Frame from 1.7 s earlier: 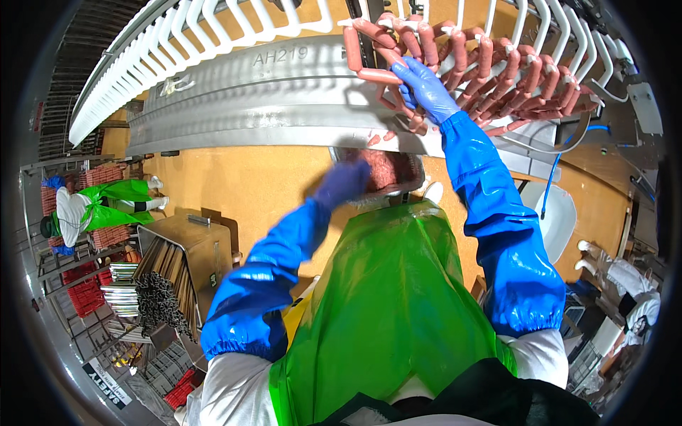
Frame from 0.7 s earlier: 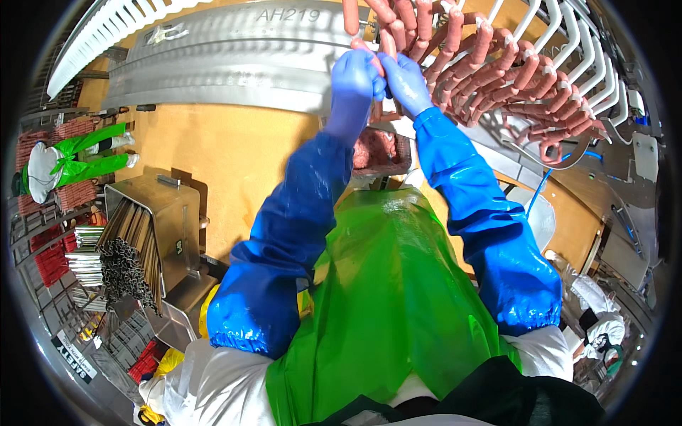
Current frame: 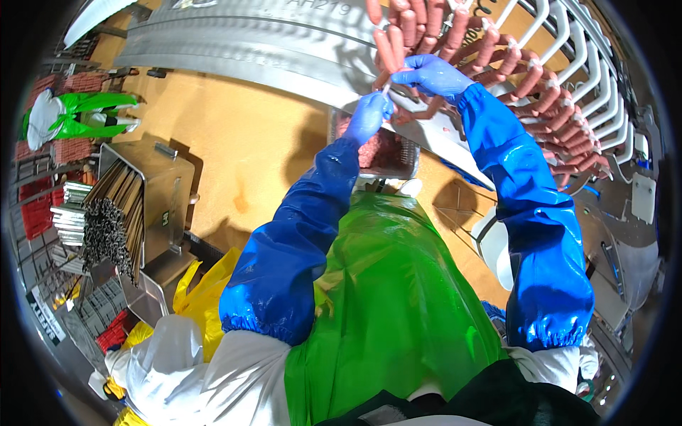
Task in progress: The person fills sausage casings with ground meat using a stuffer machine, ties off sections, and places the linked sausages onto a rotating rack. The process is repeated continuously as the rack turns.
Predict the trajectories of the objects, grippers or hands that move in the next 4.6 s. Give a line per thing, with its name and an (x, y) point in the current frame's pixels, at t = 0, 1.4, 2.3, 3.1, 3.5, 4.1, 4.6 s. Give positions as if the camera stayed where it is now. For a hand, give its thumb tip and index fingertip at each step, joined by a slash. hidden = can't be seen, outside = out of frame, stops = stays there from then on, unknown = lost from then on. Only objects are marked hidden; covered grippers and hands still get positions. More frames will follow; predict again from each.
long chain of linked sausages: (490, 69) (482, 82) stops
short string of sausage links: hidden (497, 396) (494, 402) (563, 300) (540, 203) (530, 158) (517, 154)
left hand: (387, 103)/(392, 111) (358, 114)/(356, 114) (426, 158)/(424, 162) (502, 281)/(517, 266) (513, 188)/(512, 176) (532, 160)/(519, 148) (530, 138)/(511, 146)
right hand: (394, 73)/(401, 79) (447, 177)/(444, 176) (478, 396)/(484, 394) (524, 271)/(525, 251) (519, 200)/(518, 178) (545, 161)/(523, 172) (522, 179)/(530, 165)

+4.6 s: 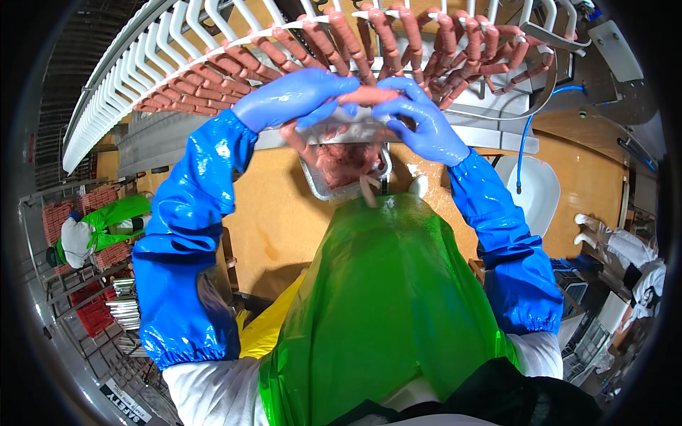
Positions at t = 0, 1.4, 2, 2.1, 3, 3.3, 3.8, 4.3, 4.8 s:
long chain of linked sausages: (341, 53) (341, 53) (341, 53) (341, 53) (341, 53) (341, 53) (321, 69) (333, 60) (319, 64)
left hand: (352, 85)/(334, 109) (339, 50)/(327, 26) (405, 159)/(405, 150) (404, 166)/(404, 157) (404, 182)/(403, 173) (409, 177)/(408, 170) (376, 160)/(375, 156) (255, 91)/(252, 93) (251, 146)/(255, 150)
right hand: (390, 127)/(381, 108) (525, 108)/(521, 104) (572, 58)/(573, 56) (573, 58)/(574, 57) (570, 65)/(562, 60) (567, 64)/(560, 57) (553, 85)/(547, 88) (562, 89)/(559, 95) (544, 96)/(540, 92)

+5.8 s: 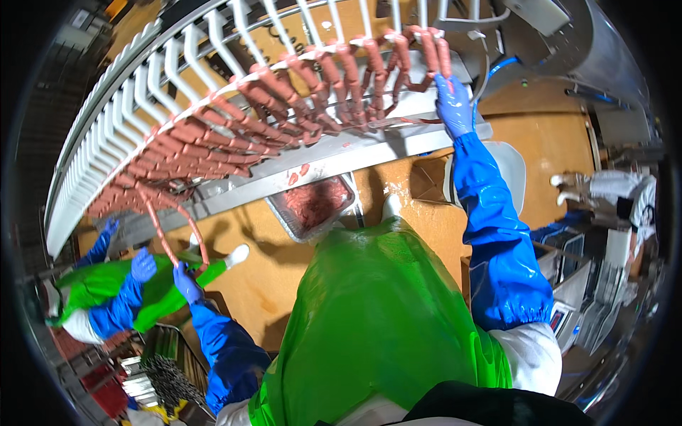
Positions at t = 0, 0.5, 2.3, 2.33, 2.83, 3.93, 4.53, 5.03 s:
long chain of linked sausages: (277, 112) (280, 113) (270, 128) (270, 128) (260, 129) (238, 143) (253, 135) (252, 133)
left hand: (180, 261)/(182, 261) (197, 257)/(196, 259) (399, 182)/(393, 186) (398, 182)/(393, 188) (378, 156)/(378, 147) (298, 246)/(298, 246) (395, 190)/(393, 183) (393, 189)/(392, 195)
right hand: (438, 78)/(440, 88) (435, 77)/(436, 90) (402, 188)/(394, 184) (401, 191)/(394, 187) (402, 175)/(401, 182) (419, 191)/(423, 200) (401, 168)/(396, 170) (405, 182)/(394, 191)

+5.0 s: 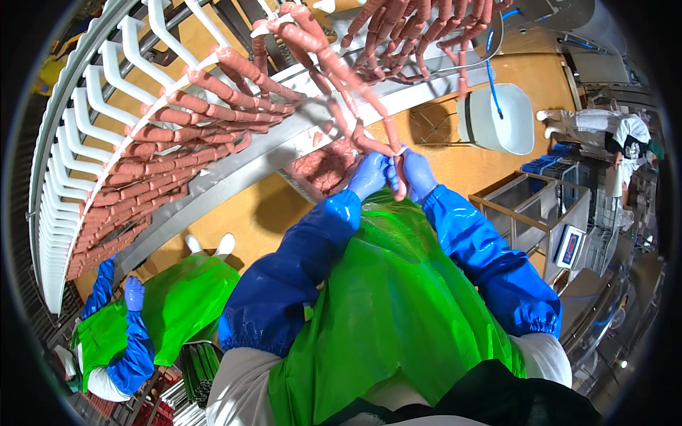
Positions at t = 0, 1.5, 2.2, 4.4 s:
long chain of linked sausages: (208, 128) (184, 135) stops
long chain of linked sausages: (416, 32) (409, 32) (416, 34) (394, 36)
left hand: (386, 154)/(387, 161) (355, 48)/(353, 58) (365, 50)/(366, 56) (321, 96)/(310, 90)
right hand: (401, 145)/(391, 158) (387, 87)/(371, 102) (385, 111)/(383, 107) (318, 92)/(312, 98)

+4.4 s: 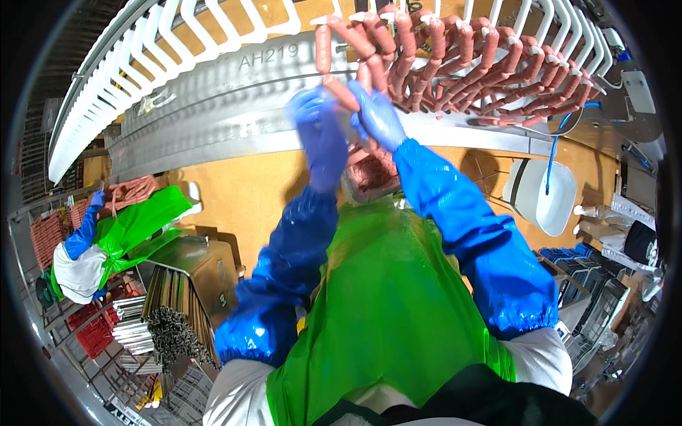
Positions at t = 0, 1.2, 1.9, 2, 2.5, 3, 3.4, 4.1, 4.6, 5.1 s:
long chain of linked sausages: (453, 64) (414, 66) (390, 61) (397, 68) (395, 59) (392, 63) (394, 70) (383, 65) (337, 68) (335, 70)
left hand: (341, 101)/(334, 90) (313, 140)/(308, 130) (370, 158)/(366, 155) (377, 157)/(372, 156) (271, 128)/(280, 119) (296, 116)/(301, 126) (342, 188)/(347, 178) (239, 69)/(252, 64) (211, 76)/(207, 94) (188, 98)/(205, 77)
right hand: (345, 95)/(342, 98) (321, 113)/(313, 123) (338, 96)/(334, 89) (328, 109)/(326, 104) (275, 112)/(276, 112) (355, 121)/(347, 119) (308, 125)/(289, 139) (308, 153)/(314, 166) (287, 135)/(292, 166) (232, 118)/(230, 135)

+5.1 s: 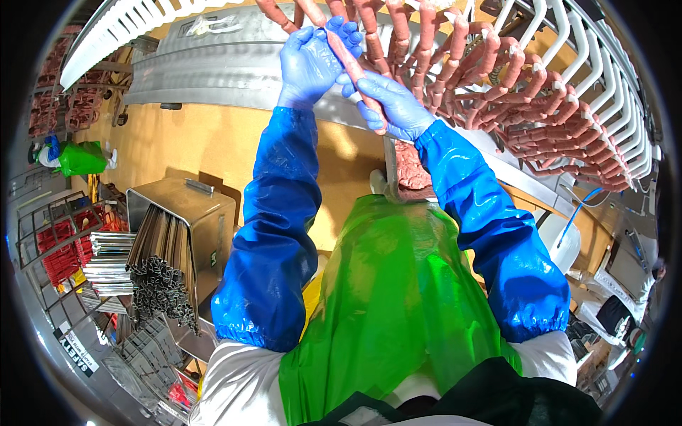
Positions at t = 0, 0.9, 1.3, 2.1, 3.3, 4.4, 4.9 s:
long chain of linked sausages: (474, 85) (480, 82) (468, 82) (549, 120) (568, 138) (563, 137) (543, 113)
left hand: (312, 30)/(341, 20) (292, 19)/(295, 20) (258, 30)/(266, 30) (548, 188)/(543, 165) (562, 204)/(556, 187) (620, 193)/(620, 193) (605, 181)/(600, 174)
right hand: (366, 74)/(348, 89) (314, 68)/(317, 79) (367, 120)/(374, 95) (629, 192)/(628, 187) (615, 200)/(611, 198) (602, 211)/(600, 211) (591, 202)/(587, 200)

